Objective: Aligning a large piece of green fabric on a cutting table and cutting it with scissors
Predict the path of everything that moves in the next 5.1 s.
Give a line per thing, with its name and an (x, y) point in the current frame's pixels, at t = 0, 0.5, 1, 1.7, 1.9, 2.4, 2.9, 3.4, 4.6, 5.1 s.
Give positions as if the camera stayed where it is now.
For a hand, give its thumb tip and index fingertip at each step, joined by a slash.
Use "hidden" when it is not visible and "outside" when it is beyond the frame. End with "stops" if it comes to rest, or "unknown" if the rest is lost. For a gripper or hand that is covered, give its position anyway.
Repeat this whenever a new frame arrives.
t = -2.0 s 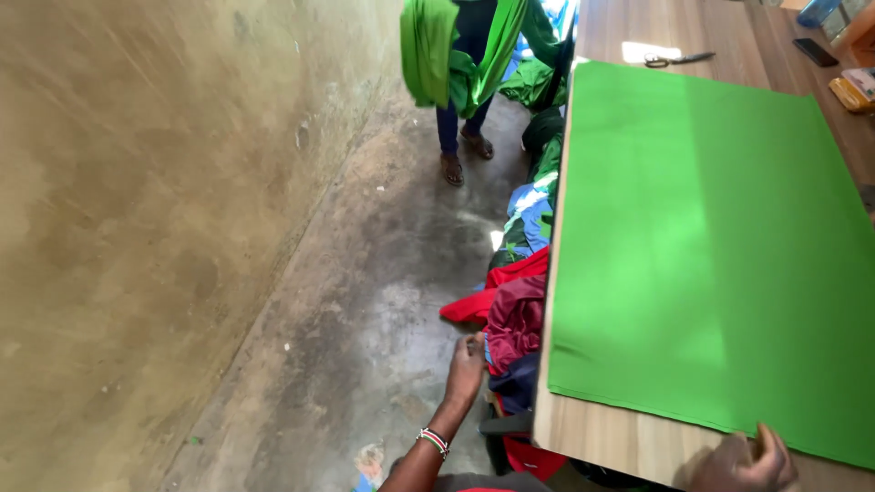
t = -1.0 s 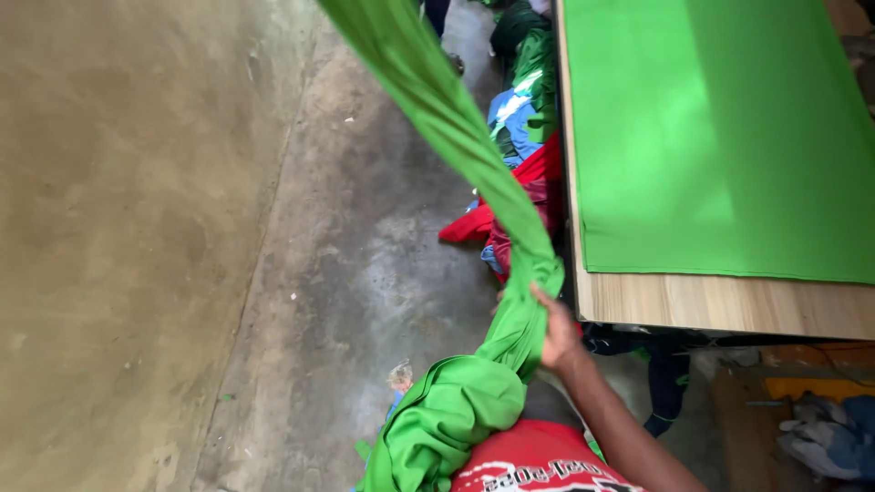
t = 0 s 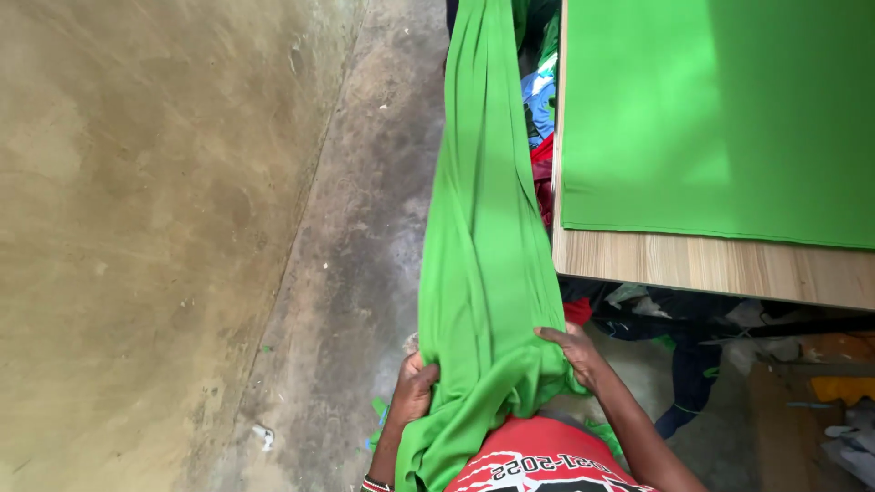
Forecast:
large green fabric sheet: (487, 232) (463, 222) (472, 198) (484, 189) (475, 187) (489, 158) (491, 181) (493, 172) (471, 153) (468, 156)
left hand: (443, 368)/(454, 347) (395, 313)/(401, 286) (406, 285)/(395, 276) (499, 270)/(481, 256) (489, 283)/(489, 271) (449, 287)/(448, 275) (437, 275)/(438, 266) (417, 274)/(416, 268) (481, 260)/(492, 258) (474, 258)/(485, 259)
right hand: (536, 332)/(531, 325) (547, 364)/(542, 347) (556, 350)/(550, 349) (501, 364)/(515, 375) (508, 338)/(512, 327) (544, 273)/(547, 283) (570, 281)/(565, 283) (597, 270)/(596, 265) (495, 269)/(491, 262) (485, 265)/(478, 259)

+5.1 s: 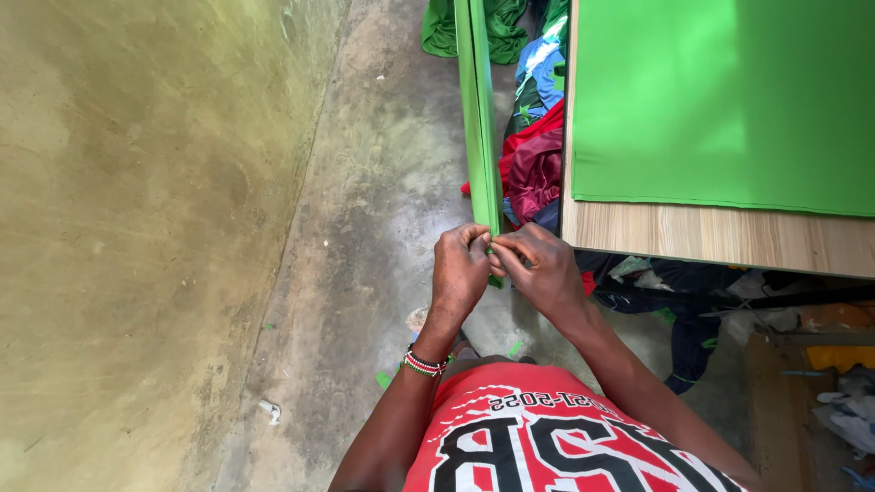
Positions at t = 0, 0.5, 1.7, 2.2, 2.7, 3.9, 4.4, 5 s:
large green fabric sheet: (479, 130) (496, 58) outside outside outside outside outside outside
right hand: (500, 243)/(492, 236) (483, 258)/(490, 261) (476, 278)/(470, 278) (644, 218)/(641, 227) outside/(870, 196) outside outside outside

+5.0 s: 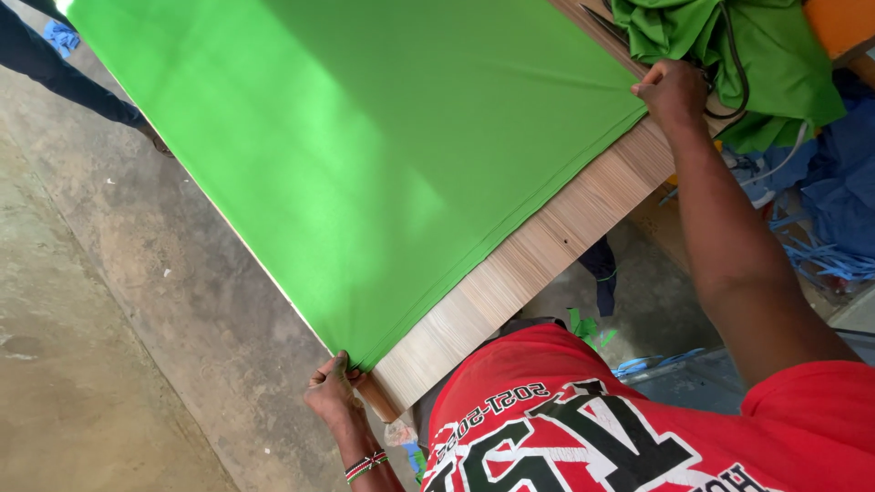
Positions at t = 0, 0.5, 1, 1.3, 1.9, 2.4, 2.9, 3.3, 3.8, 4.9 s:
large green fabric sheet: (362, 137) (369, 145) (377, 154) (377, 154) (400, 183) (424, 187) stops
black-handled scissors: (629, 44) (629, 44) (629, 44) (629, 44) (629, 44) (629, 44) (629, 44) (654, 64) (662, 98) (502, 309)
left hand: (342, 353)/(340, 360) (346, 362)/(343, 368) (347, 362)/(346, 366) (339, 356)/(343, 365) (337, 353)/(327, 363) (375, 289)/(334, 281) (378, 287)/(336, 278) (380, 285)/(339, 275) (382, 282)/(340, 273) (435, 319)/(453, 300)
right hand: (631, 88)/(644, 93) (636, 95)/(649, 94) (640, 96)/(652, 95) (642, 94)/(653, 90) (655, 96)/(658, 90) (668, 97)/(671, 90) (678, 83)/(692, 60) (664, 88)/(674, 79) (644, 125)/(660, 122) (550, 274)/(532, 292)

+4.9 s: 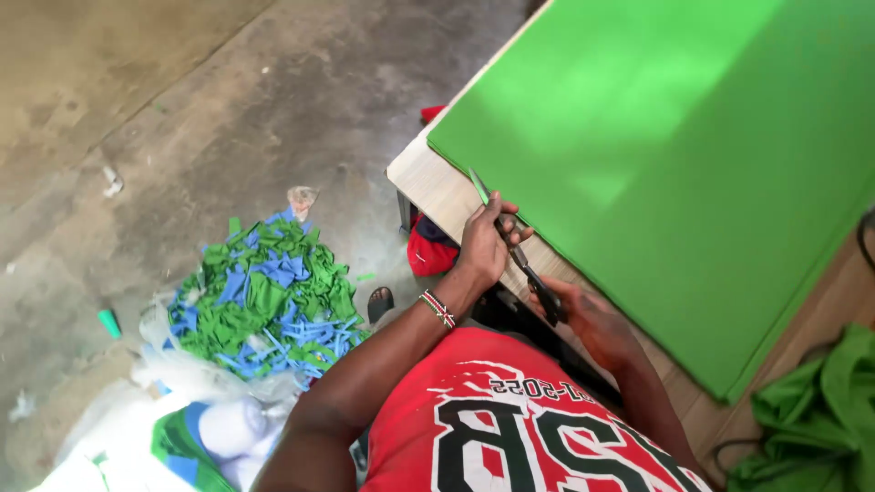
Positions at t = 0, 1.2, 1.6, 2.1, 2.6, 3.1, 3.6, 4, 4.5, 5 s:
black-handled scissors: (518, 254) (651, 283) (637, 281) (618, 278) (594, 279) (585, 279) (571, 266) (559, 254) (536, 234) (523, 217)
left hand: (495, 192)/(513, 209) (546, 238)/(547, 238) (547, 239)/(549, 240) (547, 240)/(550, 239) (536, 233)/(540, 233) (523, 216)/(525, 214) stops
right hand: (576, 290)/(540, 281) (635, 321)/(647, 328) (627, 311)/(643, 319) (609, 299)/(637, 306) (602, 278)/(622, 290) (598, 276)/(619, 288) (588, 260)/(607, 275) (579, 250)/(598, 264) (559, 230)/(577, 247) (544, 216)/(565, 232)

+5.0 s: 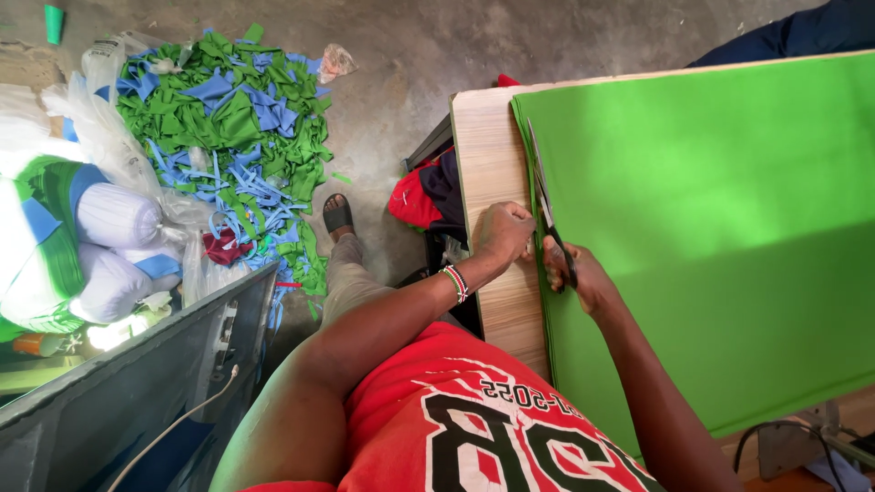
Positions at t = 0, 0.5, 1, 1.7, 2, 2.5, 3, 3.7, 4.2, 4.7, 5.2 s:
black-handled scissors: (548, 215) (543, 199) (544, 186) (531, 185) (550, 233) (517, 277) (668, 351) (645, 472) (636, 471) stops
thin green fabric offcut: (528, 191) (527, 176) (528, 173) (516, 191) (475, 173) hidden hidden hidden hidden hidden hidden
left hand: (530, 223)/(532, 226) (531, 222)/(534, 225) (532, 221)/(535, 227) (524, 219)/(526, 221) (457, 170)/(458, 168) (409, 93)/(365, 55) (523, 283)/(530, 231) (561, 144)/(554, 100) (526, 155)/(524, 113) (482, 91)/(475, 85) (477, 75)/(473, 95)
right hand: (543, 236)/(547, 263) (538, 220)/(541, 247) (541, 208)/(541, 235) (525, 218)/(541, 239) (534, 265)/(543, 289) (504, 317)/(517, 328) (629, 362)/(616, 362) (618, 446)/(595, 463) (624, 459)/(623, 466) (524, 201)/(545, 198) (472, 124)/(495, 118)

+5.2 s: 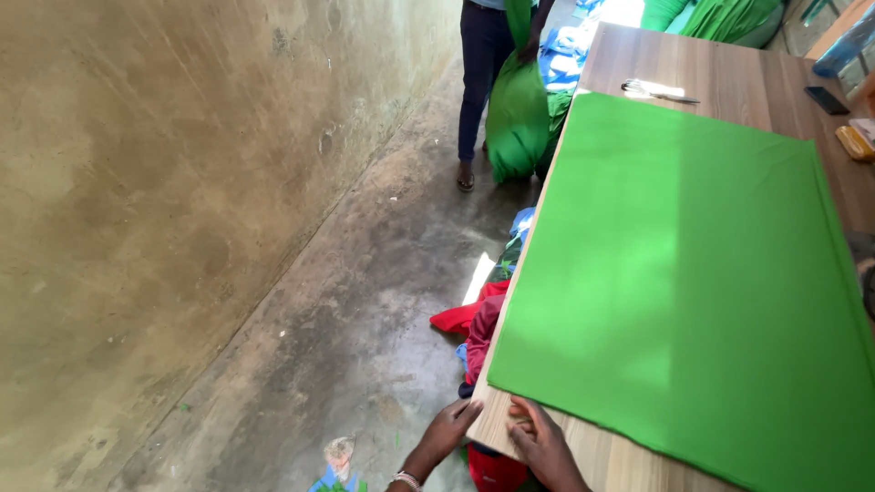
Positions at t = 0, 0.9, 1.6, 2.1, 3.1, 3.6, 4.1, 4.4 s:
large green fabric sheet: (517, 109) (517, 109) (332, 253) (331, 314) (410, 325) (351, 304) (347, 330) (381, 330)
left hand: (477, 406)/(482, 409) (381, 322)/(413, 325) (268, 423)/(292, 380) (282, 410)/(295, 394) (343, 398)/(342, 387) (202, 356)/(234, 346) (222, 345)/(242, 336) (237, 391)/(256, 376)
right hand: (507, 429)/(508, 404) (503, 359)/(500, 345) (371, 357)/(374, 345) (469, 405)/(465, 378) outside/(423, 464) outside outside outside

